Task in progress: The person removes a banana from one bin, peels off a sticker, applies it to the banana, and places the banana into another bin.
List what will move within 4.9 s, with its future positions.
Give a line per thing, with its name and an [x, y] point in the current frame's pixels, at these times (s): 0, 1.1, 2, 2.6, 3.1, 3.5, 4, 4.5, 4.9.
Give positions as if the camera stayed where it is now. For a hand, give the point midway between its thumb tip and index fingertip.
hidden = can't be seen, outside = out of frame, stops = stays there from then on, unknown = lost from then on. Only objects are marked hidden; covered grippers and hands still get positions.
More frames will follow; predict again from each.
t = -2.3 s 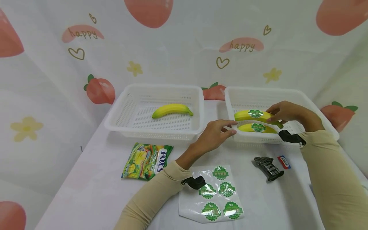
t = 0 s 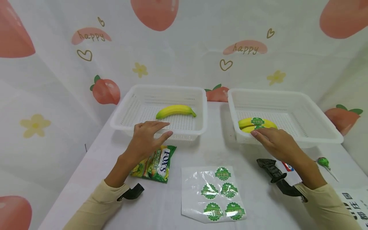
yellow banana: [176, 110] [176, 110] [176, 110] [172, 114] [170, 115] [169, 104] [191, 111] [211, 143] [213, 152]
right hand: [253, 133] [193, 106] [174, 106] [175, 112] [177, 117] [178, 107] [204, 114] [222, 146] [223, 154]

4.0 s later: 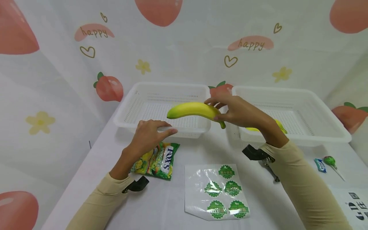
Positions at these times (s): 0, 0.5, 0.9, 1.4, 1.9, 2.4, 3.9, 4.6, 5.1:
yellow banana: [195, 109] [215, 141] [217, 151] [216, 147] stops
white sheet of green stickers: [215, 192] [215, 192] [215, 192] [215, 192] [215, 192] [214, 190] [208, 185] [209, 189] [212, 191]
round green sticker: [226, 172] [226, 172] [226, 172] [226, 172] [226, 172] [226, 172] [221, 163] [220, 162] [221, 155]
left hand: [172, 130] [171, 130] [172, 130] [196, 149] [215, 174] [213, 174] [212, 165] [209, 174] [216, 160]
right hand: [208, 112] [226, 144] [227, 153] [226, 149] [225, 148] [225, 149] [221, 170] [223, 163] [223, 161]

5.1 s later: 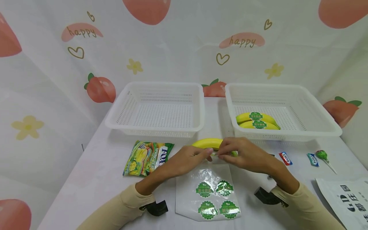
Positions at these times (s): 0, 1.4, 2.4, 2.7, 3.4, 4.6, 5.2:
yellow banana: [210, 143] [212, 149] [212, 150] [213, 150] [212, 153] [214, 155] [253, 141]
round green sticker: [215, 154] [213, 151] [212, 150] [213, 150] [212, 153] [215, 154] [257, 141]
left hand: [211, 158] [211, 148] [210, 150] [211, 152] [212, 154] [240, 127] [239, 126]
right hand: [217, 160] [216, 150] [212, 152] [212, 154] [214, 157] [222, 157] [265, 142]

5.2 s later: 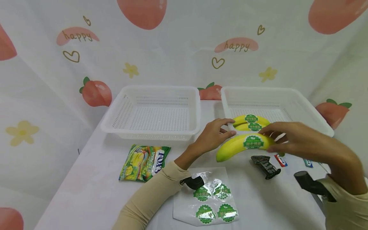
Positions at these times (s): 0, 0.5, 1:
yellow banana: [249, 142] [259, 96] [252, 100]
round green sticker: [253, 142] [262, 95] [255, 100]
right hand: [261, 144] [271, 99] [264, 104]

